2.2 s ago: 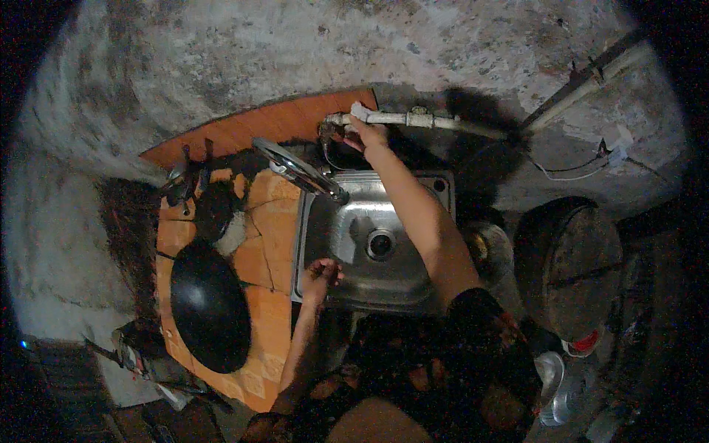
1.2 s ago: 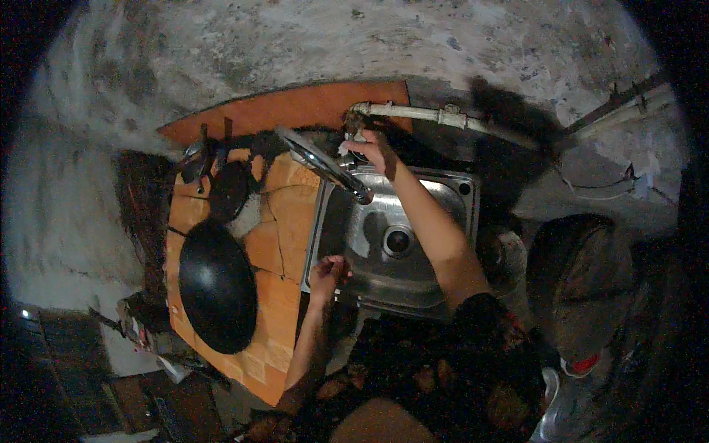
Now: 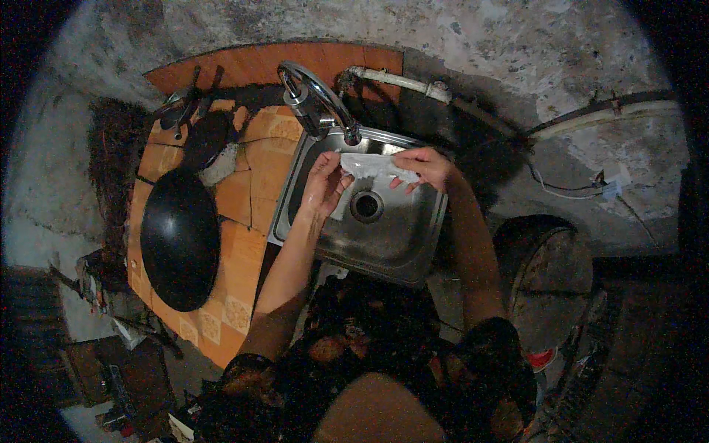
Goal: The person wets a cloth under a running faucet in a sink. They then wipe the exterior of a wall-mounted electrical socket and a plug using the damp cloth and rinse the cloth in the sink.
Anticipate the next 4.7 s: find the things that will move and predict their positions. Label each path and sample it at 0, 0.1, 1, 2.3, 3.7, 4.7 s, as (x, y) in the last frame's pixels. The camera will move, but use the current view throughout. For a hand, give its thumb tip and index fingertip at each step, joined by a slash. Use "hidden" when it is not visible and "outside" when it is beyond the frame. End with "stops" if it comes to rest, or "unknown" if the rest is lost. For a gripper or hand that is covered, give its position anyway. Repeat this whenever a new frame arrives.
white cloth: (374, 166) (373, 167) (348, 94) (340, 66) (400, 85) (402, 92)
left hand: (336, 156)/(338, 158) (342, 160)/(341, 158) (317, 229)/(320, 226) (313, 223)/(315, 222) (324, 216)/(327, 217) (319, 220)/(321, 221)
right hand: (400, 161)/(390, 163) (398, 156)/(388, 163) (354, 91)/(346, 86) (352, 78)/(347, 72) (410, 87)/(407, 81) (411, 93)/(410, 90)

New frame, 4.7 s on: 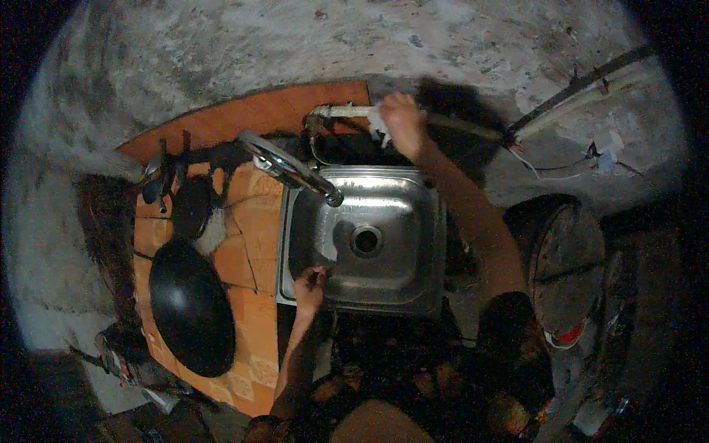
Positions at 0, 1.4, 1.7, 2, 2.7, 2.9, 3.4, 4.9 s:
white cloth: (378, 121) (466, 129) (392, 116) (325, 137) (360, 197) (356, 217) (353, 235) (354, 206)
left hand: (322, 271)/(325, 271) (366, 255)/(362, 255) (364, 257)/(365, 256) (342, 268)/(345, 270) (328, 229)/(352, 229) (337, 224)/(353, 219) (339, 233)/(346, 227) (343, 203)/(344, 197)
right hand: (387, 120)/(386, 116) (472, 128)/(471, 125) (405, 121)/(399, 116) (338, 125)/(338, 122) (379, 186)/(358, 179) (373, 205)/(361, 198) (313, 177)/(314, 180) (359, 203)/(358, 196)

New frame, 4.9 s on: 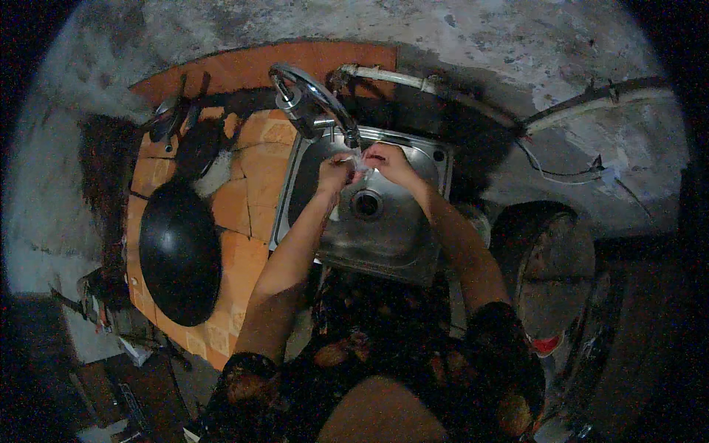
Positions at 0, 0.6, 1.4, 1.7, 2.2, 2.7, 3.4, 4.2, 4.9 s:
white cloth: (360, 165) (354, 167) (355, 176) (352, 166) (372, 170) (389, 173) (374, 169) (352, 163) (357, 168)
left hand: (350, 161)/(352, 156) (329, 165)/(336, 158) (334, 144)/(347, 151) (342, 165)/(355, 165) (363, 162)/(368, 157) (383, 171)/(387, 174) (372, 156)/(366, 148) (307, 161)/(324, 166) (293, 160)/(318, 160)
right hand: (366, 163)/(365, 157) (385, 153)/(384, 152) (377, 176)/(372, 174) (351, 172)/(351, 171) (367, 168)/(356, 166) (394, 161)/(382, 163) (387, 167)/(373, 170) (383, 143)/(380, 148) (403, 153)/(401, 148)

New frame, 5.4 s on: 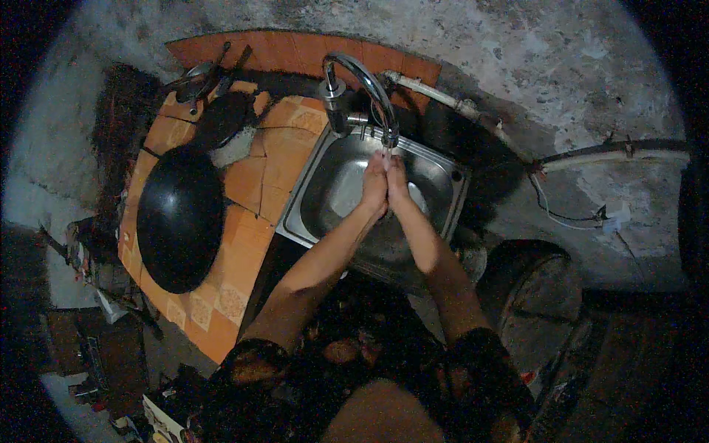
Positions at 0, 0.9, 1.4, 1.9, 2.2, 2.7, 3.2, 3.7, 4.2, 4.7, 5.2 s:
white cloth: (387, 162) (355, 166) (373, 189) (389, 210) hidden hidden hidden hidden (443, 222) (432, 226) (383, 236)
dark round pot lid: (223, 120) (223, 120) (223, 120) (223, 120) (223, 120) (228, 120) (223, 125) (233, 125) (364, 204) (361, 205) (351, 214)
left hand: (374, 157)/(384, 154) (337, 157)/(343, 156) (385, 201)/(378, 194) (386, 216)/(382, 208) (363, 200)/(361, 192) (224, 110)/(215, 113) (211, 116)/(209, 122) (224, 116)/(225, 122) (347, 191)/(349, 195) (360, 201)/(364, 205) (374, 212)/(376, 210)
right hand: (388, 153)/(379, 155) (374, 133)/(367, 140) (382, 182)/(372, 181) (390, 185)/(388, 195) (395, 193)/(395, 199) (408, 236)/(412, 232) (394, 235)/(397, 222) (413, 220)/(411, 218) (452, 221)/(454, 208) (435, 224)/(437, 217) (386, 230)/(386, 227)

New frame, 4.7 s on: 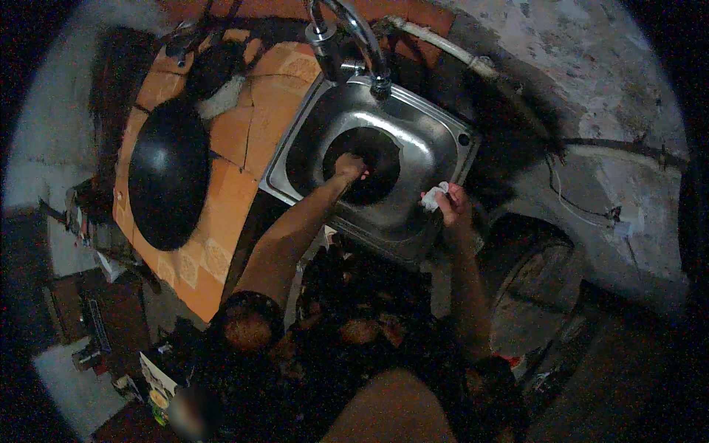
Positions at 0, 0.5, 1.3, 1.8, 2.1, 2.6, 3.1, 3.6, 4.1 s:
white cloth: (434, 197) (376, 202) (205, 369) (192, 352) (180, 342) (150, 340) (142, 346) (136, 351) (147, 350)
dark round pot lid: (362, 165) (344, 173) hidden hidden hidden hidden hidden hidden hidden
left hand: (361, 160)/(365, 165) (368, 174)/(373, 172) (210, 379)/(206, 371) (189, 362)/(192, 365) (174, 355)/(177, 356) (135, 341)/(137, 341) (122, 345)/(124, 342) (118, 339)/(122, 337) (134, 350)/(141, 344)
right hand: (438, 195)/(441, 188) (380, 195)/(381, 193) (188, 358)/(187, 357) (182, 335)/(183, 334) (179, 330)/(180, 325) (150, 332)/(157, 328) (153, 341)/(152, 330) (142, 355)/(147, 352) (141, 343)/(144, 343)

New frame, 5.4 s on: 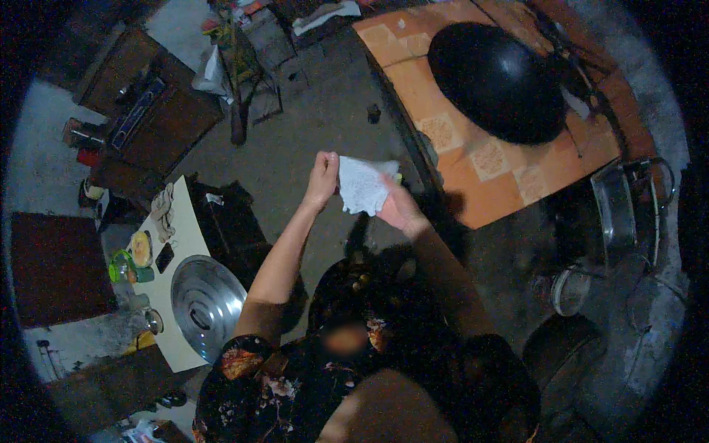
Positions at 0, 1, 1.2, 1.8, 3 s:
white cloth: (364, 184) (410, 262) (415, 271) (426, 256) (519, 210)
yellow dish soap bottle: hidden (387, 183) (387, 186) (363, 193) (514, 182)
left hand: (336, 154)/(335, 162) (378, 185)/(379, 178) (381, 186)/(377, 179) (342, 199)/(341, 192) (551, 154)/(523, 151)
right hand: (386, 170)/(362, 173) (419, 260)/(410, 261) (417, 259)/(408, 261) (433, 243)/(419, 240) (545, 210)/(528, 191)

